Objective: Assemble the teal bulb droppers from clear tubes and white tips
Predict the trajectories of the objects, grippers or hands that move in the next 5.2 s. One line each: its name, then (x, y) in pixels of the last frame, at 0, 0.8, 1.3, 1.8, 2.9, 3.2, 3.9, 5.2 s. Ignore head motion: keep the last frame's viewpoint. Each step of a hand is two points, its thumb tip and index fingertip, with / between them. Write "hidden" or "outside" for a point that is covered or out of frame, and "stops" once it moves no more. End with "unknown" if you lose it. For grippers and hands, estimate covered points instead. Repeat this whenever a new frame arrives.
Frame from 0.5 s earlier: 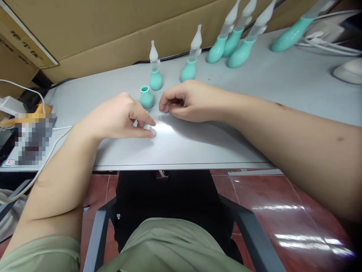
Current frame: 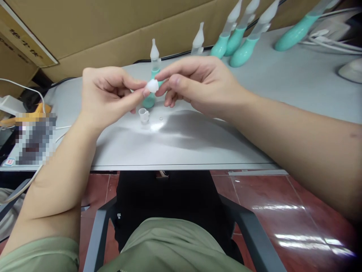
white nozzle tip: (152, 86) (157, 84) (157, 86) (157, 82) (158, 80) (159, 81) (158, 85) (142, 128)
left hand: (154, 96)/(144, 93) (166, 88)/(155, 92) (168, 86)/(155, 95) (163, 85)/(153, 91) (164, 85)/(151, 90) (160, 84)/(148, 92) (160, 90)/(152, 94) (149, 130)/(152, 127)
right hand: (150, 85)/(158, 87) (140, 84)/(162, 89) (141, 94)/(165, 88) (140, 80)/(160, 90) (135, 79)/(160, 85) (138, 85)/(167, 89) (147, 97)/(167, 83) (161, 131)/(160, 133)

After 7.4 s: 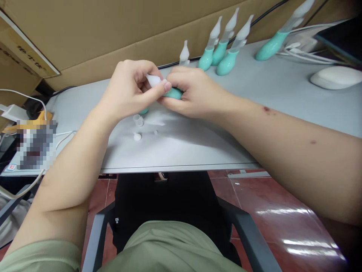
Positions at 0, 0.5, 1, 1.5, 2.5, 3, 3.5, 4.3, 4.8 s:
teal bulb: (174, 93) (171, 96) (175, 102) (177, 95) (174, 104) stops
clear tube: (163, 86) (158, 90) (161, 96) (164, 97) (168, 96) (170, 96) (170, 104) (173, 98) (174, 94)
white nozzle tip: (153, 80) (147, 81) (149, 86) (153, 87) (168, 83) (170, 87) (188, 110) (177, 136) (177, 136)
left hand: (175, 85)/(158, 89) (172, 93)/(155, 95) (168, 97)/(157, 100) (175, 103)/(164, 98) (170, 101)/(159, 105) (175, 103)/(167, 103) (172, 116)/(169, 107) (179, 108)/(171, 102) (186, 100)/(173, 97)
right hand: (160, 97)/(166, 98) (156, 112)/(150, 107) unknown

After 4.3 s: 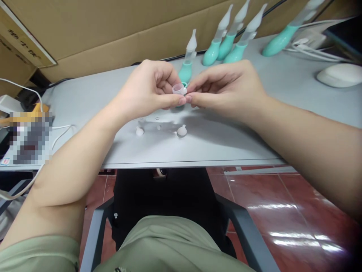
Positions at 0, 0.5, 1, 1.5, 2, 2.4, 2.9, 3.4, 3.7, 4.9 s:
clear tube: (179, 91) (181, 87) (182, 90) (182, 88) (183, 91) (182, 94) (181, 91) (179, 99) (179, 103) hidden
white nozzle tip: (182, 131) (182, 131) (182, 131) (182, 131) (182, 131) (182, 131) (182, 131) (182, 131) (182, 131) (193, 116)
small clear ring cap: hidden hidden hidden hidden hidden (191, 94) (188, 92) (198, 93) (192, 113) hidden
left hand: (184, 102)/(177, 96) (192, 94)/(179, 91) (201, 99)/(184, 92) (195, 96)/(181, 92) (195, 100)/(185, 93) (189, 107)/(185, 96) (194, 103)/(181, 95) (184, 109)/(179, 102) (174, 111)/(179, 108) (188, 115)/(184, 121)
right hand: (171, 103)/(188, 96) (178, 91)/(189, 91) (189, 90)/(194, 93) (173, 89)/(192, 89) (177, 92)/(193, 94) (187, 95)/(193, 98) (175, 98)/(193, 95) (185, 101)/(202, 95) (191, 116)/(195, 112) (192, 92)/(197, 95)

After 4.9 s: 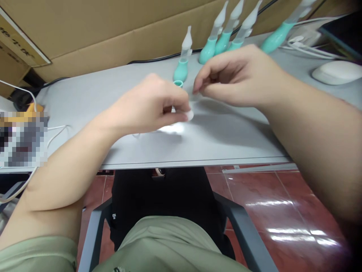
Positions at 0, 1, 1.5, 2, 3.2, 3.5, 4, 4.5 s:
white nozzle tip: (189, 115) (185, 78) (186, 80) (184, 77) (183, 75) (182, 116) (174, 127) (174, 128)
small clear valve: hidden hidden hidden hidden hidden (190, 114) (190, 127) (192, 125)
left hand: (183, 114)/(180, 120) (186, 84)/(180, 86) (188, 86)/(181, 88) (181, 83)/(179, 87) (176, 84)/(183, 90) (175, 117)/(176, 127) (168, 126)/(172, 130) (176, 77)/(172, 87)
right hand: (188, 91)/(193, 93) (174, 84)/(187, 81) (177, 90)/(193, 79) (171, 83)/(187, 81) (184, 90)/(194, 82) (188, 120)/(190, 115) (185, 128)/(187, 128) unknown

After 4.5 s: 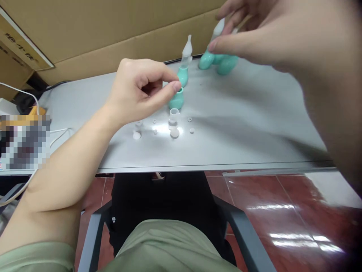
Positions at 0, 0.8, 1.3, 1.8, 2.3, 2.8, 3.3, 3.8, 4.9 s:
teal bulb: (183, 76) (198, 68) (214, 60) (203, 75) (205, 85) (205, 88) (203, 92) (218, 88) hidden
clear tube: (186, 61) (190, 59) (194, 56) (181, 75) (184, 86) (184, 89) (182, 94) (181, 77) hidden
white nozzle tip: (188, 48) (182, 52) (177, 56) (166, 76) (168, 82) (168, 84) (165, 87) (160, 75) (177, 78)
left hand: (177, 84)/(173, 93) (178, 78)/(177, 76) (178, 75)/(182, 41) (193, 74)/(185, 78) (207, 80)/(173, 92) (199, 90)/(174, 95) (196, 102)/(175, 102) (195, 93)/(178, 86) (176, 94)/(151, 97)

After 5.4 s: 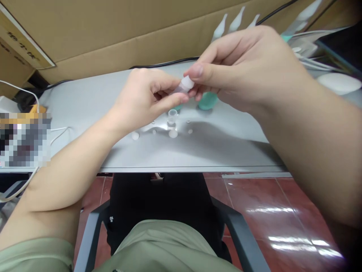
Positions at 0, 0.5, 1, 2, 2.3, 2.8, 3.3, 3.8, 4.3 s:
clear tube: (180, 89) (181, 87) (189, 96) (184, 88) (184, 88) (183, 88) (188, 95) (185, 90) (192, 95)
white nozzle tip: (187, 82) (210, 113) (213, 132) stops
small clear ring cap: hidden hidden hidden (192, 88) (193, 89) (192, 88) (201, 96) (221, 117) (219, 121)
left hand: (185, 99)/(172, 101) (189, 93)/(181, 87) (196, 100)/(188, 92) (199, 99)/(181, 87) (204, 101)/(186, 90) (205, 100)/(183, 88) (196, 104)/(182, 94) (193, 97)/(189, 85) (195, 103)/(194, 75)
right hand: (171, 81)/(190, 80) (206, 120)/(211, 119) (207, 110)/(207, 108) (198, 91)/(198, 97) (185, 83)/(197, 94) (182, 88)/(197, 91) (199, 95)/(204, 100) (214, 120)/(224, 119) (183, 101)/(180, 79)

